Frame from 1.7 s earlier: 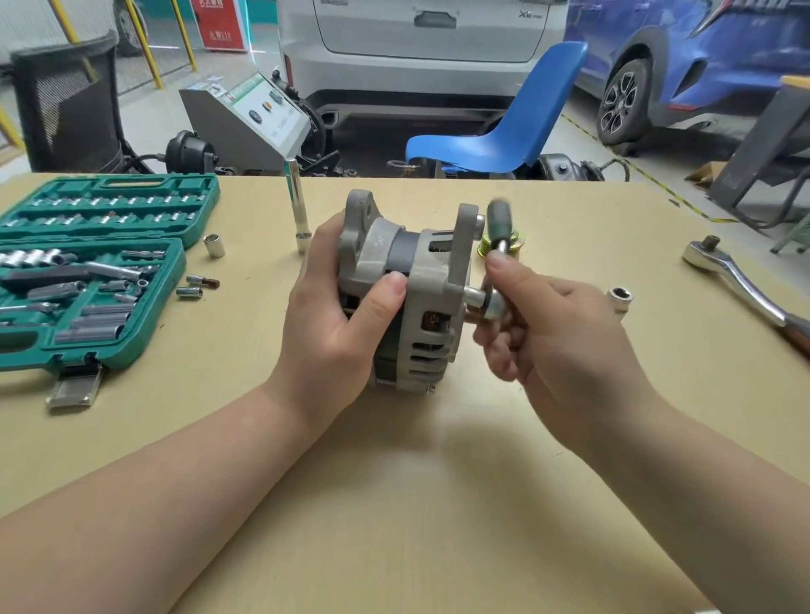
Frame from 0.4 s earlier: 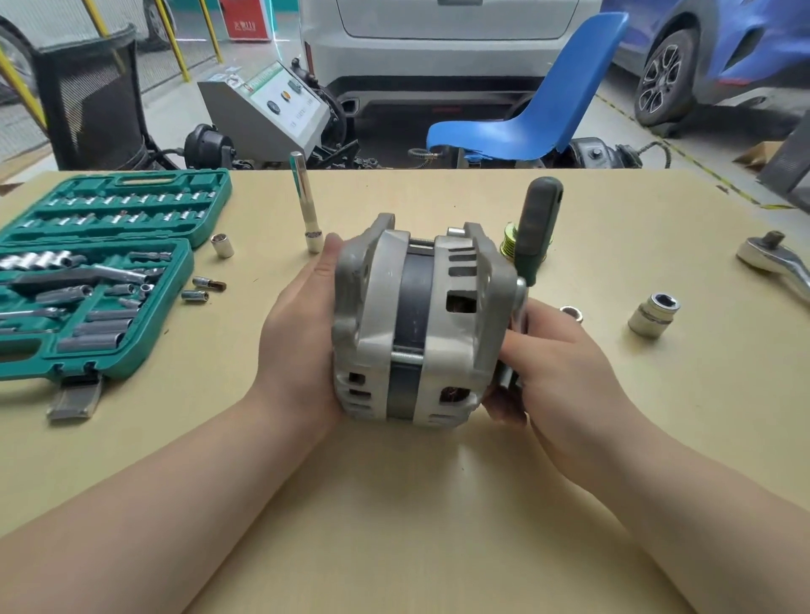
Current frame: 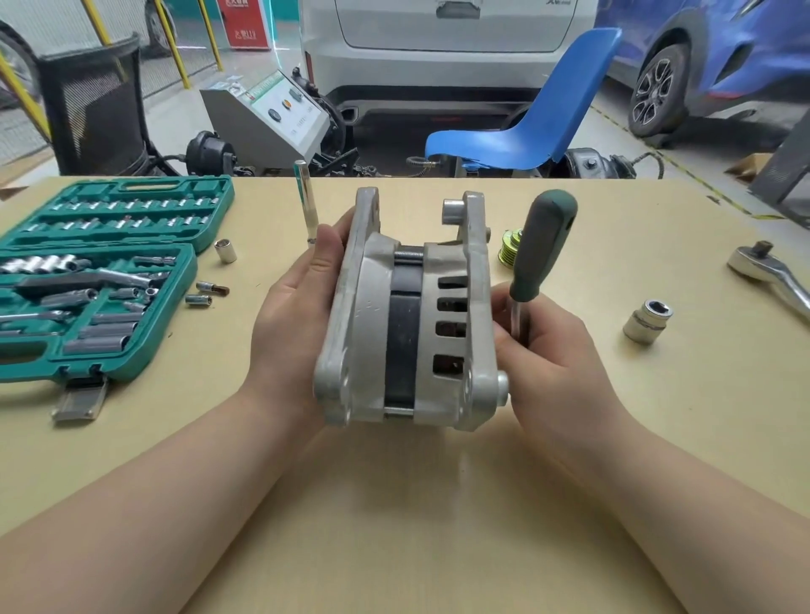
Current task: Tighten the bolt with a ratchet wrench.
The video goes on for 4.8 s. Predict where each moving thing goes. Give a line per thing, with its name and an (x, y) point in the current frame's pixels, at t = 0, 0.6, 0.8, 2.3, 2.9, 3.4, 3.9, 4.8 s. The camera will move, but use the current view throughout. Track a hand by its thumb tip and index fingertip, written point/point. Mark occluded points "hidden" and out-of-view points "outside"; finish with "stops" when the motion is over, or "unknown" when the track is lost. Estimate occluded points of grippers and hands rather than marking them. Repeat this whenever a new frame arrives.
silver alternator: (408, 319) (399, 337) (405, 342) hidden hidden (404, 335) stops
green-handled ratchet wrench: (523, 291) (497, 329) (502, 355) (527, 449) (566, 222) (576, 211) (610, 274) (550, 233)
left hand: (353, 262)/(379, 238) (307, 228)/(358, 219) (302, 240)/(360, 228) unknown
right hand: (476, 319)/(456, 316) (480, 334)/(461, 316) (480, 348)/(460, 313) (510, 326)/(492, 310) (487, 332)/(503, 337) (518, 317)/(509, 336) (494, 338)/(504, 314) (535, 301)/(511, 345)

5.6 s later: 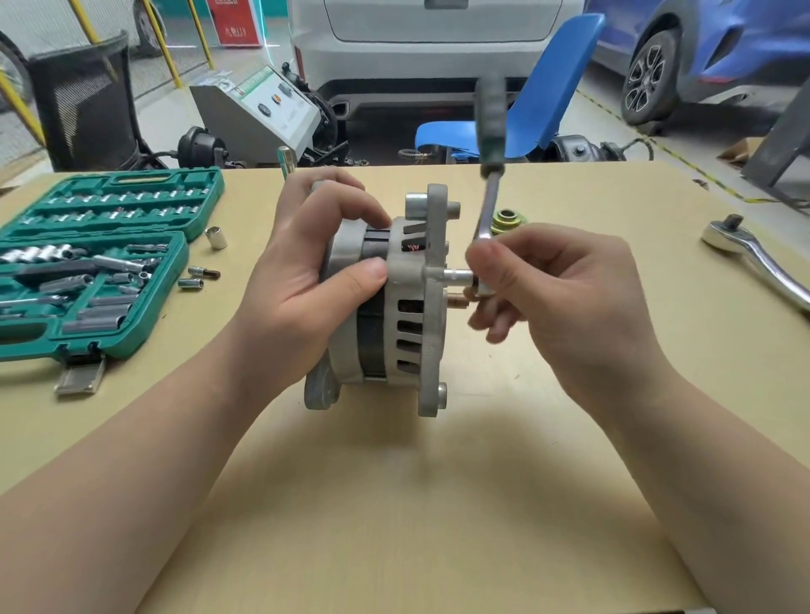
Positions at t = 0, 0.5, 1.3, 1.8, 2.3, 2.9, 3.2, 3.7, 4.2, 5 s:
green-handled ratchet wrench: (492, 177) (512, 355) (486, 306) (501, 168) (534, 325) (519, 360) (490, 166) (548, 277) (516, 156) (535, 168)
left hand: (375, 266)/(384, 235) (371, 246)/(377, 229) (373, 260)/(376, 226) (373, 259)/(380, 220) (372, 260)/(377, 220) (373, 265)/(376, 225) (377, 263)/(374, 222) (371, 258)/(374, 223) (373, 262)/(370, 223) (372, 250)/(369, 221)
right hand: (477, 251)/(472, 267) (469, 308)/(472, 250) (472, 295)/(473, 229) (479, 242)/(469, 266) (475, 297)/(483, 254) (472, 299)/(479, 244) (475, 248)/(466, 261) (472, 298)/(490, 243) (474, 267)/(479, 267) (469, 274)/(478, 266)

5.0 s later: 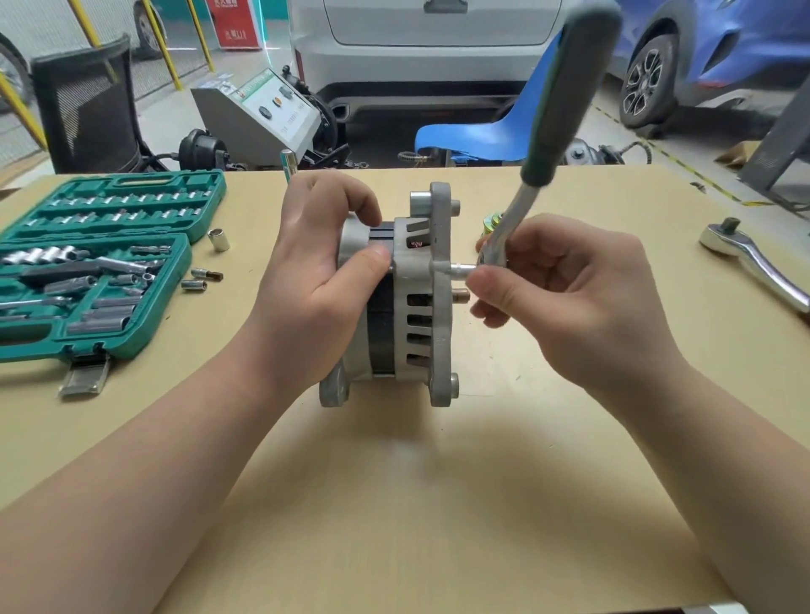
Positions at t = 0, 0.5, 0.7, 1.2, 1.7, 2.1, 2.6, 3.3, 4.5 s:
green-handled ratchet wrench: (537, 172) (533, 356) (551, 224) (526, 174) (525, 342) (550, 255) (521, 155) (543, 269) (545, 200)
right hand: (472, 276)/(480, 268) (471, 306)/(484, 256) (478, 285)/(483, 257) (486, 253)/(475, 284) (469, 319)/(489, 261) (469, 289)/(488, 253) (477, 255)/(480, 269) (475, 290)/(488, 257) (472, 285)/(484, 257)

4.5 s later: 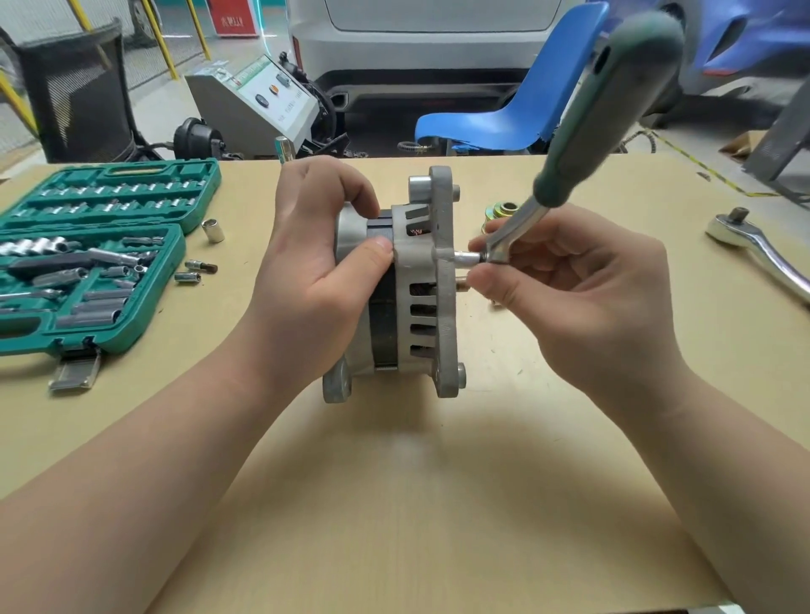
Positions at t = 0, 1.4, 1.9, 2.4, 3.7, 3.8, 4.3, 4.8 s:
green-handled ratchet wrench: (552, 187) (565, 258) (534, 148) (560, 244) (541, 147) (510, 154) (547, 320) (541, 152)
right hand: (474, 277)/(487, 248) (474, 288)/(487, 250) (487, 250)/(482, 246) (479, 288)/(491, 224) (480, 247)/(479, 239) (479, 230)/(470, 253) (471, 296)/(489, 219) (476, 255)/(483, 242)

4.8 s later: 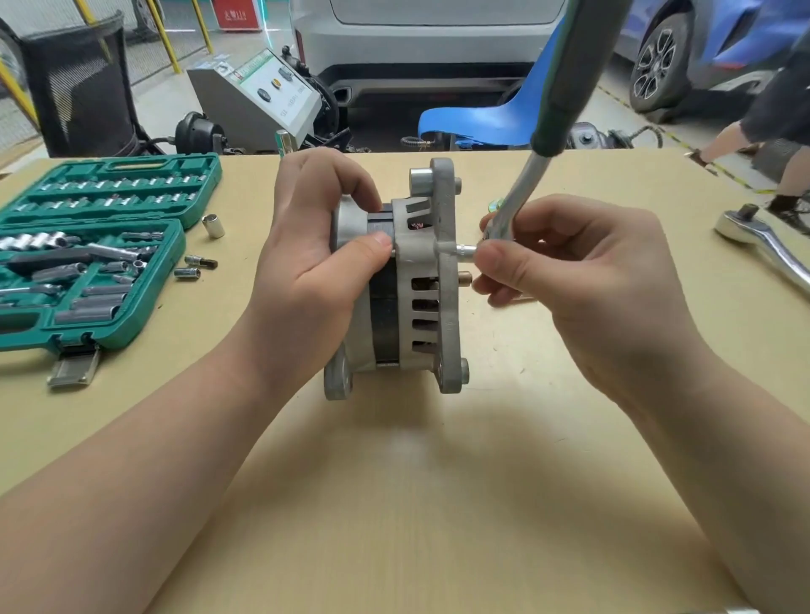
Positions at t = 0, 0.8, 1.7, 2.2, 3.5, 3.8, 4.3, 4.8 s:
green-handled ratchet wrench: (547, 144) (564, 275) (563, 325) (586, 225) (539, 132) (511, 180) (560, 292) (499, 178)
left hand: (377, 243)/(372, 205) (381, 238)/(370, 208) (380, 244)/(369, 209) (378, 240)/(371, 204) (380, 236)/(370, 206) (380, 230)/(370, 205) (382, 261)/(374, 211) (383, 253)/(373, 210)
right hand: (478, 251)/(485, 238) (476, 285)/(490, 217) (470, 297)/(485, 239) (484, 277)/(492, 241) (480, 242)/(484, 240) (492, 210)/(483, 264) (476, 295)/(491, 238) (481, 217)/(472, 266)

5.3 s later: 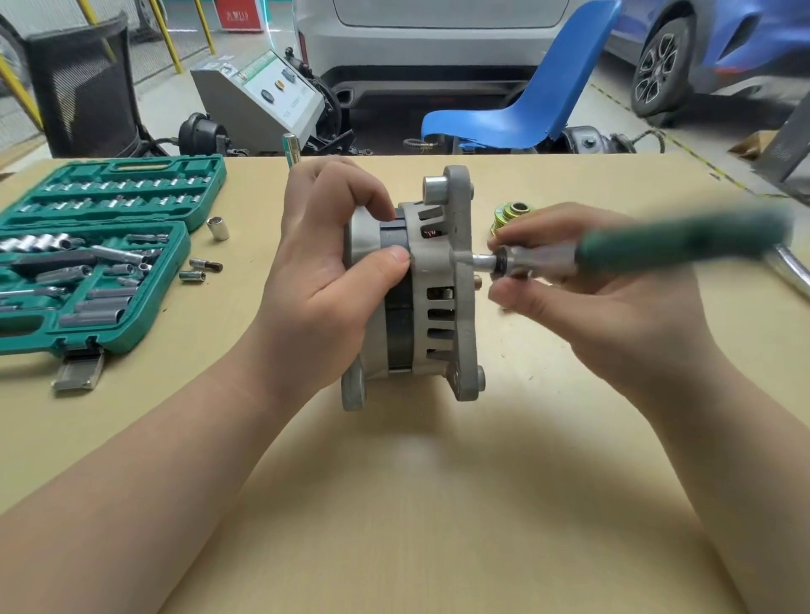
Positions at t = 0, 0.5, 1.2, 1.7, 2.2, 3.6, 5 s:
green-handled ratchet wrench: (592, 252) (598, 275) (557, 158) (586, 253) (533, 166) (587, 177) (541, 359)
right hand: (491, 292)/(499, 247) (492, 292)/(502, 251) (503, 251)/(489, 269) (492, 281)/(501, 247) (507, 229)/(483, 274) (499, 267)/(499, 242) (487, 294)/(505, 240)

